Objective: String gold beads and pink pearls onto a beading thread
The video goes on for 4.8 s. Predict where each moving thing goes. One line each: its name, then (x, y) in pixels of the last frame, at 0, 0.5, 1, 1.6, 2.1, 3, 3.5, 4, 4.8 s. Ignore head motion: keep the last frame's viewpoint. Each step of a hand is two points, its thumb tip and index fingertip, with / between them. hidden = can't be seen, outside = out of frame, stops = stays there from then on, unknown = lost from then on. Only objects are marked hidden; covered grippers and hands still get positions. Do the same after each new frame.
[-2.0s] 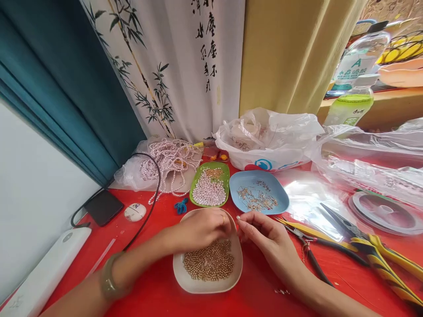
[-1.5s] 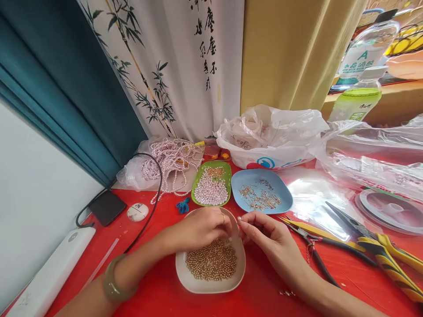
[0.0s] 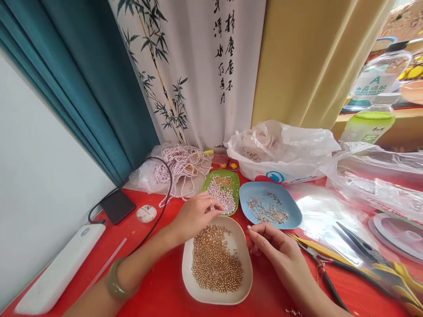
pink pearl: (249, 227) (249, 226) (248, 226) (247, 229) (246, 227) (245, 239) stops
left hand: (221, 209)/(224, 212) (229, 225)/(230, 230) (232, 232)/(231, 233) (229, 228)/(229, 233) (226, 227)/(228, 230) (240, 227)/(239, 226) (241, 225)/(240, 226) (243, 229)/(241, 230) (244, 232)/(242, 231)
right hand: (249, 231)/(249, 242) (250, 229)/(249, 239) (248, 230)/(249, 240) (248, 230)/(248, 241) (247, 232)/(247, 241) (246, 243)/(250, 254) (247, 249)/(250, 258) stops

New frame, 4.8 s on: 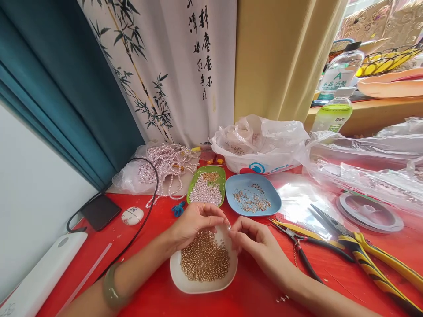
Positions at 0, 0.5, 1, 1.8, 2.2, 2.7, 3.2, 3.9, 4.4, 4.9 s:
yellow and black long-nose pliers: (352, 240) (352, 240) (352, 240) (352, 240) (352, 240) (352, 240) (352, 240) (358, 249) (399, 247) (262, 218)
pink pearl: (229, 228) (228, 227) (229, 221) (228, 220) (230, 219) (230, 217) (238, 221) hidden hidden hidden
left hand: (227, 221)/(227, 221) (225, 223)/(225, 221) (210, 198)/(211, 200) (213, 197)/(216, 198) (213, 195)/(216, 194) (216, 194)/(217, 192) (241, 218)/(243, 221) (246, 225)/(249, 227) (237, 223)/(241, 213) (220, 198)/(220, 193)
right hand: (233, 238)/(234, 243) (229, 231)/(232, 242) (229, 224)/(229, 235) (230, 222)/(230, 234) (230, 222)/(231, 233) (233, 220)/(231, 229) (237, 229)/(234, 234) (364, 285)/(369, 272) outside/(396, 271) (281, 254)/(271, 248)

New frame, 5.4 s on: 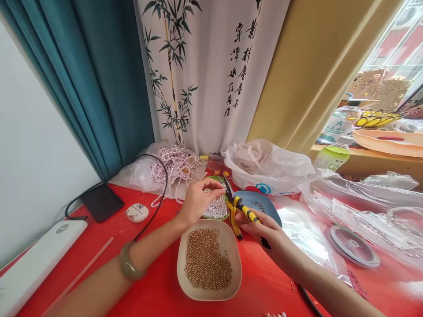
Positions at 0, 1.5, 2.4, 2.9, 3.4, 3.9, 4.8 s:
yellow and black long-nose pliers: (237, 207) (235, 208) (337, 231) (344, 248) (352, 251) stops
beading thread with strung pearls and gold beads: (275, 314) (275, 314) (275, 314) (275, 314) (269, 303) (261, 288) (257, 271)
left hand: (225, 190)/(223, 188) (219, 195)/(217, 193) (214, 195)/(215, 194) (236, 233)/(239, 234) (237, 245)/(237, 244) (251, 237)/(250, 226) (244, 245)/(243, 245)
right hand: (243, 223)/(238, 222) (234, 218)/(233, 218) (331, 242)/(333, 244) (336, 271)/(335, 265) (265, 306)/(254, 313) (272, 233)/(276, 245) (275, 254)/(257, 239)

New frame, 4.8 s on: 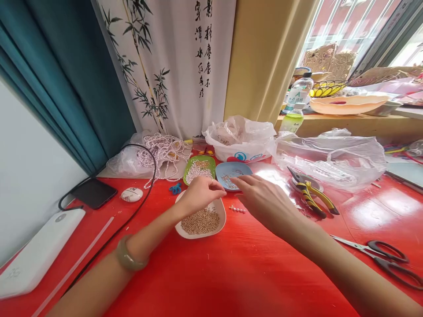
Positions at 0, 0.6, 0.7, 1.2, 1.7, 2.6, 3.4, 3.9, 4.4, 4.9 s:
beading thread with strung pearls and gold beads: (237, 210) (238, 209) (238, 213) (239, 222) (240, 221) (240, 221) (241, 221) (241, 221) (242, 217) (243, 216)
left hand: (225, 193)/(225, 194) (218, 189)/(220, 192) (218, 188)/(220, 190) (217, 180)/(220, 177) (220, 181)/(221, 181) (221, 182)/(221, 181) (221, 183)/(221, 182) stops
right hand: (248, 193)/(234, 187) (234, 188)/(232, 194) (230, 188)/(228, 194) (227, 187)/(224, 194) (232, 188)/(231, 195) (230, 189)/(231, 196) (233, 190)/(233, 196) (230, 188)/(230, 196) stops

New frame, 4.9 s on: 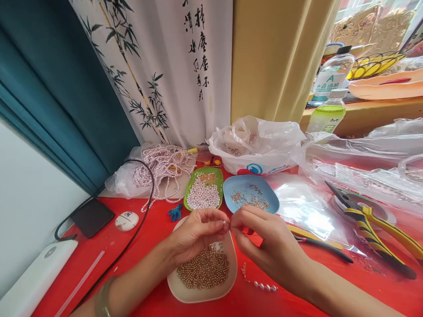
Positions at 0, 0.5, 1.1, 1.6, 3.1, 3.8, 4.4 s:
right hand: (238, 225)/(234, 239) (239, 230)/(235, 242) (240, 229)/(234, 243) (238, 226)/(233, 240) (241, 233)/(240, 245) (229, 224)/(230, 239) (224, 225)/(232, 241)

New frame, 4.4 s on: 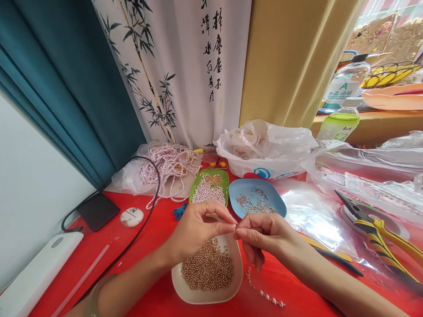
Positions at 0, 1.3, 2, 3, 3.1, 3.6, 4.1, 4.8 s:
beading thread with strung pearls and gold beads: (265, 295) (266, 296) (267, 300) (262, 298) (263, 299) outside (286, 255) (282, 225)
pink pearl: (236, 227) (239, 236) (241, 238) (237, 229) (240, 234) (250, 223) hidden hidden
left hand: (238, 228)/(236, 227) (242, 242)/(241, 239) (244, 242)/(242, 240) (242, 236)/(237, 233) (243, 237)/(240, 233) (250, 212)/(255, 215) (191, 124)/(189, 126) (273, 223)/(277, 208)
right hand: (235, 229)/(242, 245) (238, 237)/(237, 255) (240, 241)/(238, 256) (241, 235)/(235, 233) (241, 234)/(236, 228) (251, 221)/(245, 225) (262, 222)/(268, 234) (283, 201)/(279, 205)

